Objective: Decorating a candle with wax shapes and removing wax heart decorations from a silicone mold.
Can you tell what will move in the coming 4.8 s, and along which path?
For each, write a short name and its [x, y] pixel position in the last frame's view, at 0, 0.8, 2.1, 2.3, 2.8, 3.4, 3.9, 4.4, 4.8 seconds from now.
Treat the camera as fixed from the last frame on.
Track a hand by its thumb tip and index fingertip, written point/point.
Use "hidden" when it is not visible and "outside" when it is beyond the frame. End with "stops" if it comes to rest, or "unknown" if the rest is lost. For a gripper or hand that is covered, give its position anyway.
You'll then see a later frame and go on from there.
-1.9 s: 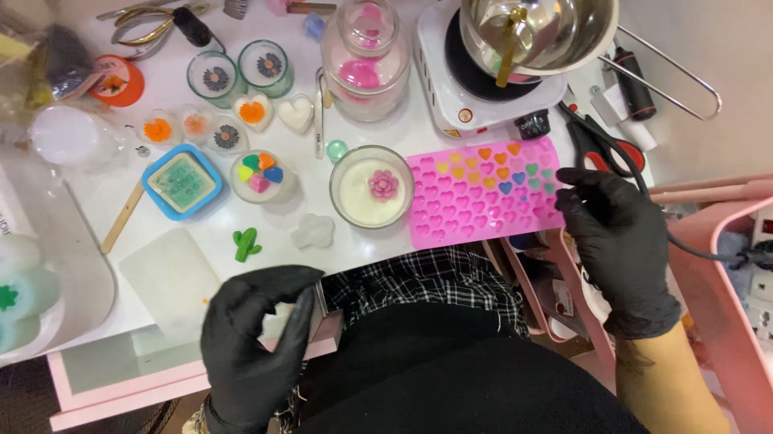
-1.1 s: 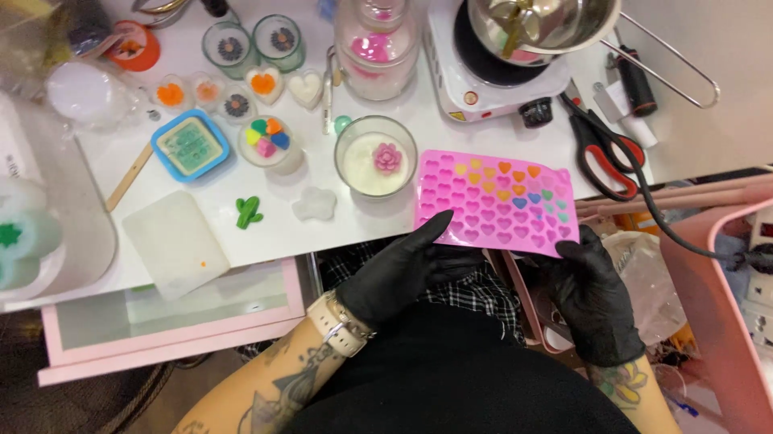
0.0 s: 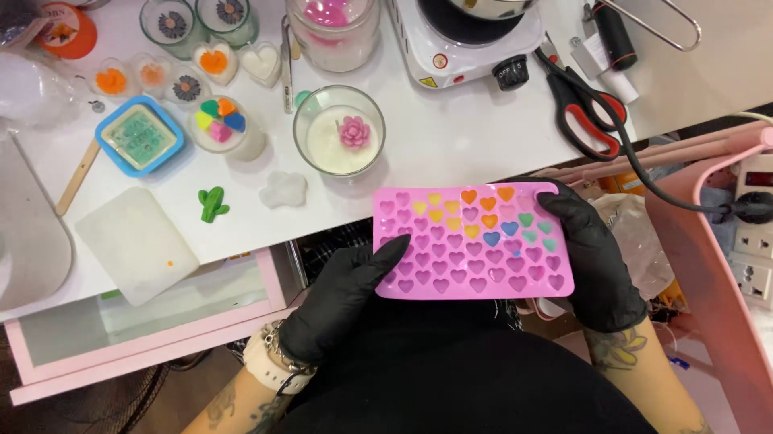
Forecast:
pink silicone heart mold: [471, 241] [368, 314] [280, 349] [282, 345] [283, 345] [284, 336] [302, 312] [297, 296] [264, 262]
pale yellow wax heart: [420, 207] hidden [251, 355] [255, 349] [258, 345] [275, 337] [289, 330] [312, 340] [314, 304]
golden yellow wax heart: [453, 223] [356, 302] [265, 347] [267, 344] [270, 339] [258, 353] [279, 334] [298, 316] [279, 280]
left hand: [399, 249]/[416, 247] [307, 317]/[318, 283] [180, 341]/[254, 298] [229, 364]/[269, 304] [239, 315]/[279, 308] [261, 343]/[280, 289] [256, 356]/[265, 281] [216, 346]/[246, 280] [180, 327]/[179, 276]
right hand: [542, 203]/[522, 188] [415, 236]/[405, 225] [313, 278]/[302, 260] [314, 273]/[301, 246] [316, 273]/[309, 256] [323, 288]/[305, 260] [356, 235]/[329, 238] [312, 248]/[301, 224] [319, 283]/[306, 246]

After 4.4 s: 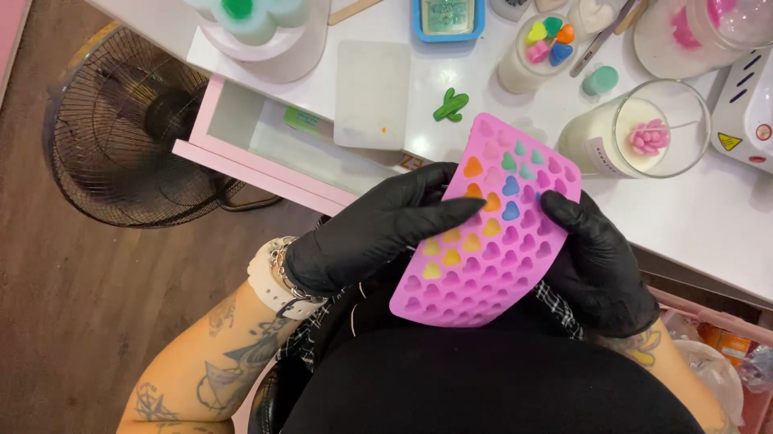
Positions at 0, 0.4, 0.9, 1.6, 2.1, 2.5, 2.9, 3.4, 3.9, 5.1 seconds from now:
pink silicone heart mold: [489, 227] [481, 180] [436, 121] [431, 202] [455, 198] [460, 214] [473, 234] [465, 234] [426, 213] [421, 233]
pale yellow wax heart: [431, 271] [451, 245] [475, 212] hidden hidden [494, 254] [513, 288] [529, 278] [501, 202] [476, 199]
golden yellow wax heart: [471, 244] [475, 204] [461, 167] [450, 231] [453, 219] [445, 240] [458, 266] [463, 269] [457, 226] [448, 249]
left hand: [474, 216]/[495, 182] [443, 180]/[450, 140] [419, 174]/[402, 124] [310, 147]/[375, 137] [407, 209]/[421, 160] [454, 256]/[411, 153] [465, 281]/[383, 144] [454, 284]/[416, 163] [389, 239]/[398, 186] [313, 153]/[412, 175]
right hand: [551, 197]/[522, 173] [527, 230]/[499, 193] [487, 224]/[484, 169] [498, 227]/[479, 199] [497, 226]/[483, 196] [516, 263]/[491, 213] [528, 286]/[496, 233] [530, 276]/[503, 225] [508, 211]/[491, 179] [473, 225]/[464, 189]

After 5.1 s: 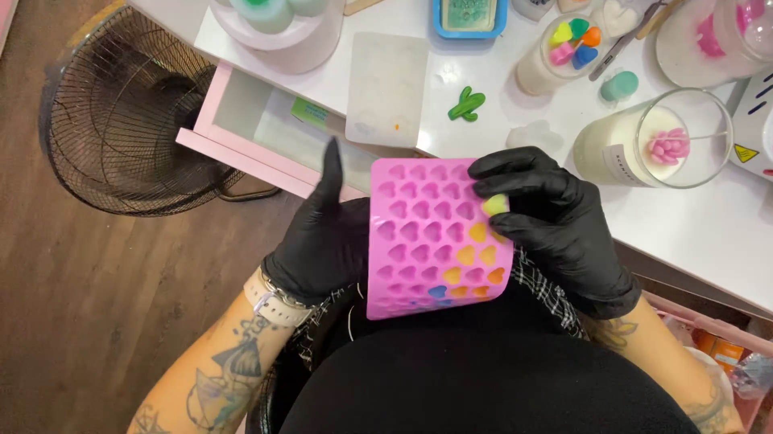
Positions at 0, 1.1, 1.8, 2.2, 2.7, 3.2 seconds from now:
pink silicone heart mold: [437, 237] [448, 241] [410, 206] [412, 207] stops
pale yellow wax heart: [495, 205] [487, 190] [671, 42] [625, 25] [596, 14] [579, 7]
golden yellow wax heart: [465, 256] [472, 246] [435, 198] [437, 205] stops
left hand: [331, 150]/[431, 177] [443, 223]/[451, 184] [407, 174]/[422, 151] [411, 179]/[424, 161] [417, 183]/[430, 164] [414, 179]/[431, 159]
right hand: [490, 231]/[483, 194] [502, 196]/[485, 184] [638, 134]/[659, 111] [615, 43]/[621, 17] unknown

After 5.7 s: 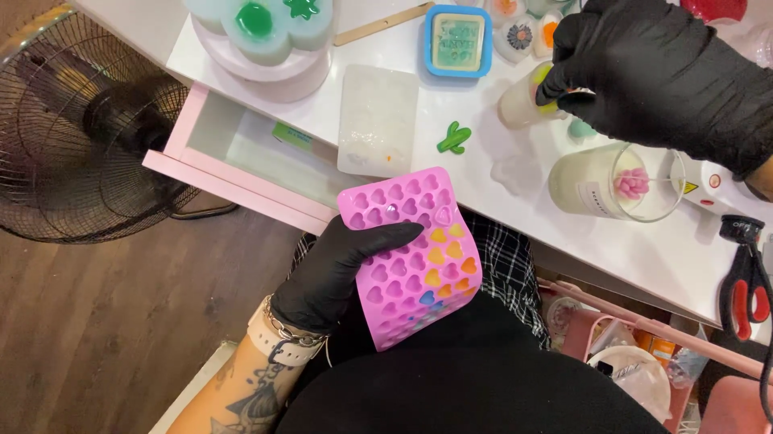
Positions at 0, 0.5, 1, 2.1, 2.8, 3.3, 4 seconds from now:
pink silicone heart mold: [411, 256] [421, 261] [421, 216] [408, 197] [442, 253] [408, 232] [402, 217]
golden yellow wax heart: [436, 256] [438, 262] [446, 203] [444, 223] [437, 242] [433, 257] [430, 210]
left hand: [412, 230]/[424, 203] [413, 233]/[431, 206] [410, 221]/[423, 170] [416, 237]/[410, 191] [442, 274]/[454, 211] [390, 214]/[404, 194] [406, 223]/[398, 181]

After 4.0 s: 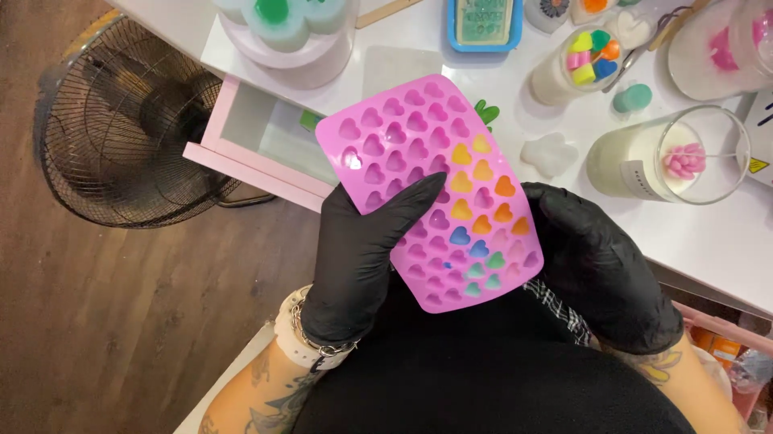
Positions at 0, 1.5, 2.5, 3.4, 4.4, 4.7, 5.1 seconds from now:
pink silicone heart mold: [432, 190] [444, 187] [435, 179] [455, 199] [463, 202] [466, 200] [479, 195]
golden yellow wax heart: [460, 182] [471, 170] [467, 174] [484, 204] [489, 220] [499, 213] [508, 209]
left hand: [433, 190]/[425, 152] [468, 217]/[456, 173] [444, 212]/[436, 169] [455, 233]/[452, 188] [455, 239]/[456, 194] [465, 236]/[464, 187] [482, 206]/[481, 175]
right hand: [560, 216]/[525, 195] [554, 245]/[541, 211] [530, 231]/[518, 200] [544, 222]/[529, 192] [540, 212]/[512, 184] [520, 229]/[499, 196] [525, 228]/[501, 195]

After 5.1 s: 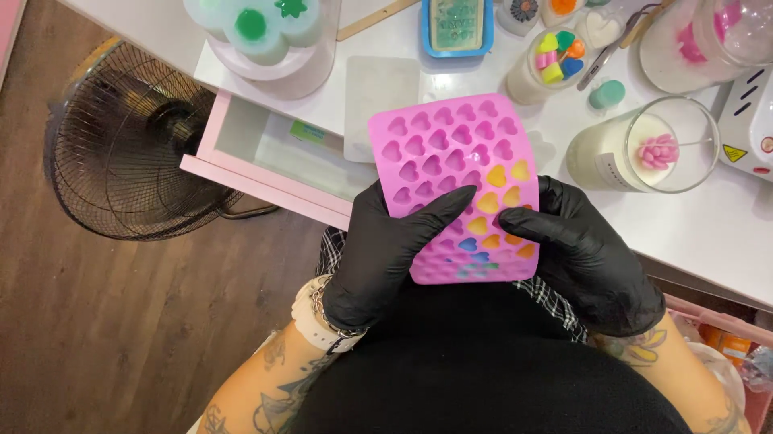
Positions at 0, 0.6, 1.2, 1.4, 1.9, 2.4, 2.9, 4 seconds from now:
pink silicone heart mold: [459, 190] [446, 190] [447, 190] [449, 188] [419, 158] [427, 176] [438, 190] [409, 180]
golden yellow wax heart: [488, 203] [470, 199] [477, 196] [482, 191] [462, 172] [468, 179] [476, 174] [536, 163]
left hand: [460, 200]/[459, 171] [444, 196]/[445, 168] [452, 182]/[453, 160] [451, 179]/[453, 154] [436, 176]/[423, 142] [448, 184]/[426, 153] [447, 193]/[432, 171] [420, 183]/[406, 146]
right hand: [506, 220]/[483, 188] [492, 212]/[464, 188] [501, 207]/[471, 184] [505, 203]/[476, 183] [463, 209]/[465, 151] [466, 205]/[463, 165] [484, 188]/[474, 166] [534, 172]/[531, 141]

